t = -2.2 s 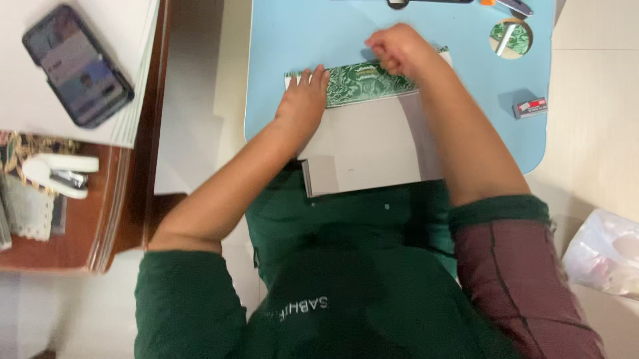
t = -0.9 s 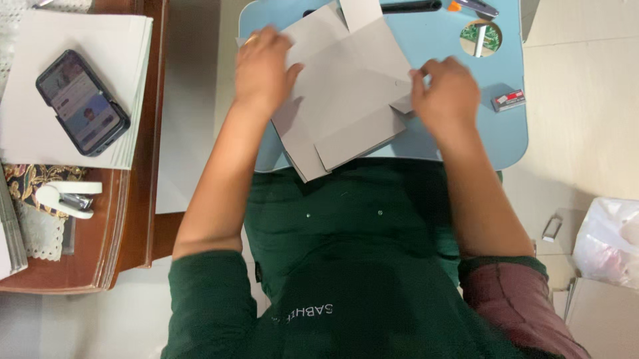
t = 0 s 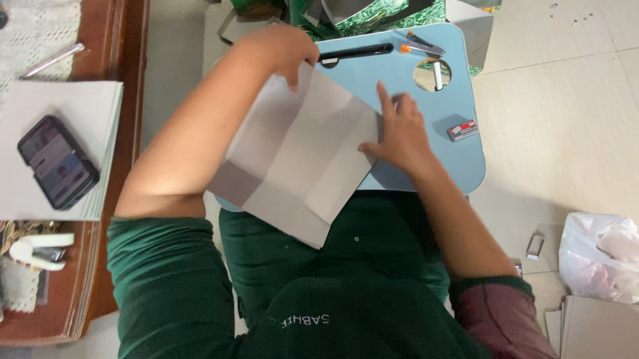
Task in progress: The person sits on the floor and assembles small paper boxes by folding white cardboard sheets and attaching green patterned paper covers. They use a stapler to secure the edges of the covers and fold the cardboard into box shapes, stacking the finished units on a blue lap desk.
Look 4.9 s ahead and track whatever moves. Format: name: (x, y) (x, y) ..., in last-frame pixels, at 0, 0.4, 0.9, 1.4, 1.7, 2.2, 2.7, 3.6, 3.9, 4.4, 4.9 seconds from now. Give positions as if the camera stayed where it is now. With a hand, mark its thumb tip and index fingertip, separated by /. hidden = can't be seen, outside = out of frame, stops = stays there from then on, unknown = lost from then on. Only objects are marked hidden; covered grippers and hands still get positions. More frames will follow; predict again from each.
stack of cardboard box blanks: (298, 152) (315, 131) (325, 167) (318, 173) (316, 172) (323, 172) (328, 171) (326, 173) (324, 172) (325, 149) (321, 115)
left hand: (290, 87)/(309, 64) (269, 80)/(267, 54) (275, 127)/(281, 118) (249, 132)/(270, 116) (257, 136)/(272, 115) (291, 146)/(308, 120) (299, 154)/(313, 132) (299, 157)/(308, 140) (303, 153)/(303, 127) (289, 99)/(268, 94) (266, 113)/(247, 99)
right hand: (363, 149)/(380, 90) (378, 82)/(377, 52) (377, 113)/(373, 107) (378, 131)/(370, 125) (375, 139)/(372, 131) (377, 139)/(370, 128) (325, 101)/(338, 106) (277, 101)/(294, 107) (319, 72)/(329, 89) (443, 169)/(445, 140) (404, 108)/(439, 69)

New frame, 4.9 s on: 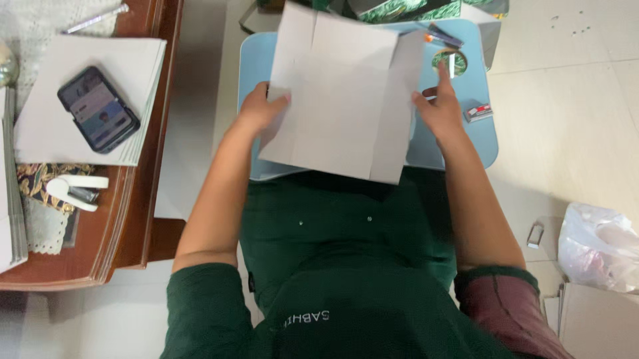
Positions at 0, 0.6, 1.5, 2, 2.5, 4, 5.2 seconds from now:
stack of cardboard box blanks: (341, 98) (343, 100) (346, 135) stops
green patterned cardboard box: hidden hidden (331, 46) (343, 52) (343, 38) (324, 50) (305, 50)
orange-tipped stapler: (443, 38) (443, 38) (443, 38) (443, 38) (443, 38) (443, 38) (378, 89)
left hand: (290, 98)/(273, 87) (290, 105)/(272, 93) (250, 54)/(238, 47) (308, 8)/outside outside (327, 67)/(332, 57) (315, 65)/(313, 58)
right hand: (414, 96)/(445, 64) (394, 90)/(415, 76) (439, 13)/outside outside outside (431, 82)/(453, 50) (380, 97)/(375, 89)

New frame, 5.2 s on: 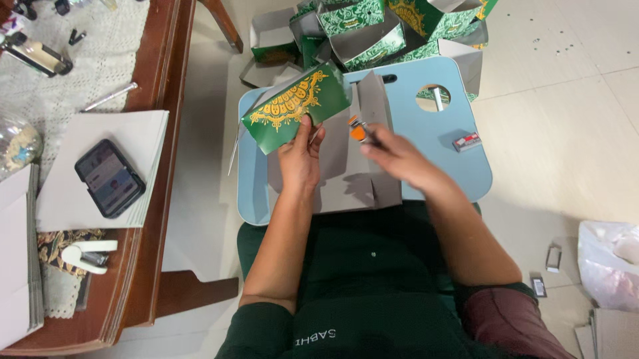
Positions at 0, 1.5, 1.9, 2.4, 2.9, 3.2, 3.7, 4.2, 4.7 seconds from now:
green patterned cardboard box: (295, 108) (319, 133) (318, 117) (346, 114) (339, 115) (337, 116) (337, 109) (346, 112) (351, 104)
orange-tipped stapler: (365, 134) (359, 162) (383, 174) (375, 148) (375, 157) (390, 143) (363, 156) (373, 161) (354, 171)
left hand: (304, 120)/(303, 114) (345, 149)/(348, 143) (307, 125)/(317, 111) (276, 158)/(310, 123) (249, 141)/(277, 130) (278, 150)/(277, 138) (283, 136)/(299, 128) (307, 138)/(318, 139) (317, 141)/(320, 142)
right hand: (365, 142)/(361, 134) (357, 162)/(353, 173) (369, 186)/(370, 164) (382, 139)/(374, 104) (371, 136)/(368, 109) (378, 127)/(374, 101) (363, 132)/(364, 105) (373, 144)/(379, 119) (351, 177)/(344, 177)

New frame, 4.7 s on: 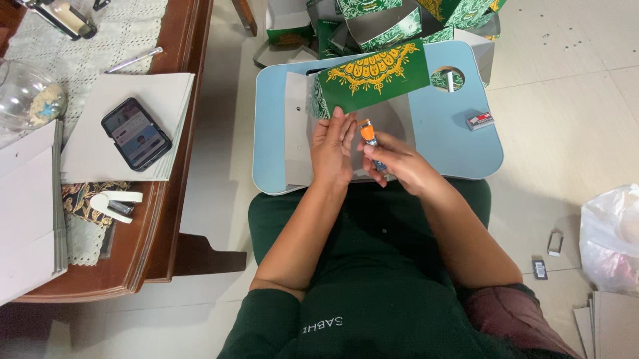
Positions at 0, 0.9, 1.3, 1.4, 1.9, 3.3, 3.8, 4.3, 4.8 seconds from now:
green patterned cardboard box: (371, 80) (370, 93) (372, 97) (376, 100) (291, 47) hidden hidden hidden hidden
green patterned cardboard box: hidden hidden hidden hidden hidden (330, 103) (335, 109) (328, 109) (319, 96)
orange-tipped stapler: (371, 142) (356, 144) (355, 142) (350, 136) (459, 119) (386, 144) (391, 147) (385, 135) (386, 143)
left hand: (337, 113)/(339, 116) (337, 122)/(352, 135) (338, 120)/(349, 132) (328, 115)/(341, 121) (362, 112)/(358, 89) (313, 73)/(327, 91) (309, 78)/(325, 91) (347, 118)/(353, 119) (335, 112)/(333, 102)
right hand: (368, 147)/(360, 149) (350, 137)/(349, 146) (350, 139)/(347, 150) (350, 144)/(345, 148) (413, 118)/(421, 92) (380, 130)/(371, 107) (382, 133)/(373, 120) (382, 129)/(374, 108) (374, 153)/(382, 131)

